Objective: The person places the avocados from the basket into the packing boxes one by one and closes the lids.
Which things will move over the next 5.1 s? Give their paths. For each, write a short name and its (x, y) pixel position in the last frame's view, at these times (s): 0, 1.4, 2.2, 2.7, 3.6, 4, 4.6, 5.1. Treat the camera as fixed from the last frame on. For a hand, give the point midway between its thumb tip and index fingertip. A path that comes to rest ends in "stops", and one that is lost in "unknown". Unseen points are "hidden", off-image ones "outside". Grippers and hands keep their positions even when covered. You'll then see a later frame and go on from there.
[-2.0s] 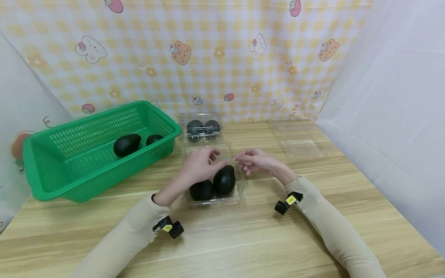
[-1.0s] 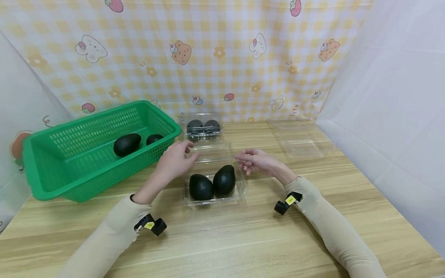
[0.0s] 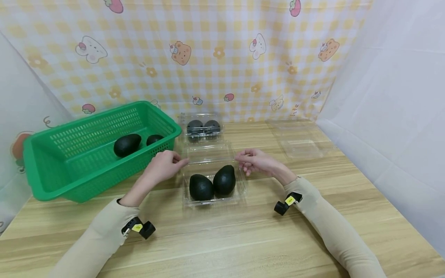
clear plastic clamshell box: (213, 175) (212, 178) (212, 177) (213, 172) (212, 166) stops
left hand: (182, 163) (181, 171) (181, 172) (183, 167) (183, 159) (181, 157) stops

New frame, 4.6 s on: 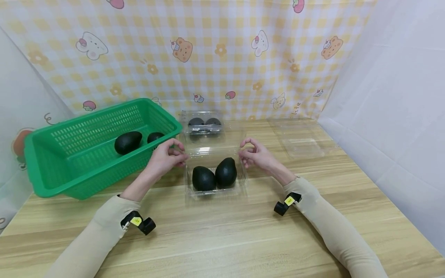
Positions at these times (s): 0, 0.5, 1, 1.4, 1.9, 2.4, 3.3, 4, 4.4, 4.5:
dark avocado: (225, 172) (225, 171) (223, 170) (222, 170) (222, 169) (222, 168) (222, 165) (221, 159) stops
left hand: (182, 153) (182, 152) (181, 153) (178, 150) (180, 151) (181, 158) (180, 160) (180, 156) (181, 163) (181, 164)

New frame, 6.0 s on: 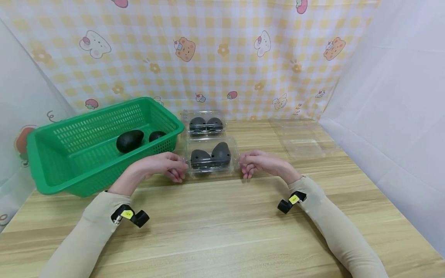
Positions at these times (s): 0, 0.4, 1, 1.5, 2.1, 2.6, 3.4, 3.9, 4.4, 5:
dark avocado: (220, 154) (221, 154) (221, 151) (220, 151) (220, 150) (220, 150) (223, 151) (231, 150) (239, 149) (248, 148)
clear plastic clamshell box: (211, 156) (212, 155) (211, 152) (211, 152) (211, 151) (211, 152) (214, 151) (222, 151) (230, 150) (239, 149)
left hand: (183, 170) (184, 171) (185, 167) (185, 167) (185, 167) (185, 168) (188, 169) (198, 169) (208, 167) (220, 166)
right hand: (238, 165) (237, 167) (235, 163) (235, 162) (234, 162) (235, 163) (238, 163) (247, 162) (255, 160) (265, 159)

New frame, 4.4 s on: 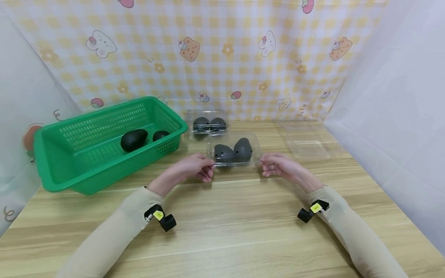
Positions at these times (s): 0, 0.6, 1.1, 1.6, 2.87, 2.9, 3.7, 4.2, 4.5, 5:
dark avocado: (243, 150) (252, 149) (257, 147) (264, 145) (264, 139) (264, 139) (262, 134) (261, 131) (260, 129) (258, 126)
clear plastic clamshell box: (234, 151) (243, 150) (249, 148) (255, 146) (256, 139) (256, 139) (254, 134) (253, 131) (252, 129) (251, 126)
left hand: (211, 167) (223, 166) (230, 165) (237, 162) (239, 153) (239, 153) (238, 146) (238, 142) (237, 140) (236, 136)
right hand: (259, 161) (268, 160) (275, 158) (280, 156) (279, 148) (279, 148) (276, 142) (274, 139) (273, 136) (271, 134)

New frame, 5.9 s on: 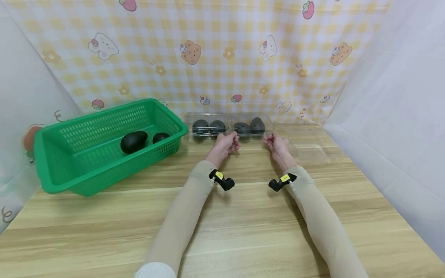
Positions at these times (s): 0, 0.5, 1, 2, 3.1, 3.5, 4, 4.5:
left hand: (235, 136) (236, 134) (245, 141) (255, 144) (272, 148) (275, 149) (280, 153) (283, 155)
right hand: (270, 133) (267, 134) (260, 137) (289, 127) (329, 136) (336, 144) (333, 149) (328, 156)

